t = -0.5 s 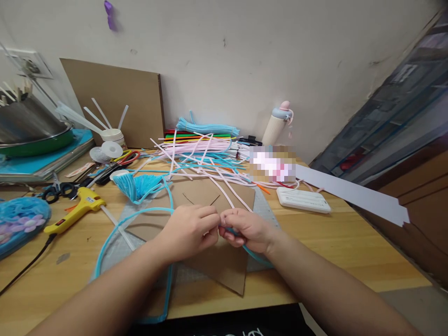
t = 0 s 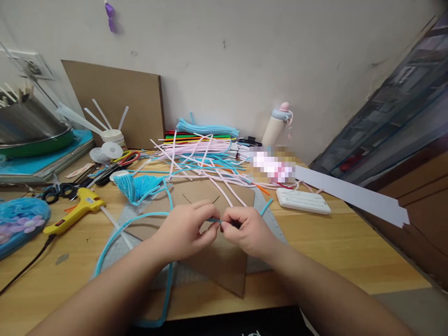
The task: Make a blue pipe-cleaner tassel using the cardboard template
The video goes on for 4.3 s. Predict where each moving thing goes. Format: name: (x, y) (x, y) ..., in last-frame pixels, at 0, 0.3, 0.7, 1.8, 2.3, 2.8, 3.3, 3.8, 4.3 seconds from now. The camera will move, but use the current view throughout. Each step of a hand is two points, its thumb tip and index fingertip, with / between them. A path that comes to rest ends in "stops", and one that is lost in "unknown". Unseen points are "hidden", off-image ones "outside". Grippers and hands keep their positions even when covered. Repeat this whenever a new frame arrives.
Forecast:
long blue pipe-cleaner strand: (219, 221) (219, 222) (217, 222) (220, 224) (222, 220) (222, 222) (221, 218) (220, 220) (210, 200)
left hand: (211, 226)/(215, 227) (210, 225)/(211, 230) (209, 225)/(211, 229) (212, 228)/(212, 233) (213, 219)/(215, 224) (216, 223)/(212, 230) (215, 219)/(217, 219) (212, 223)/(214, 227) (226, 240)/(244, 238)
right hand: (224, 226)/(230, 235) (223, 226)/(227, 235) (222, 226)/(225, 238) (220, 228)/(226, 232) (224, 218)/(220, 229) (224, 228)/(233, 228) (224, 219)/(228, 228) (223, 225)/(232, 233) (204, 194)/(203, 198)

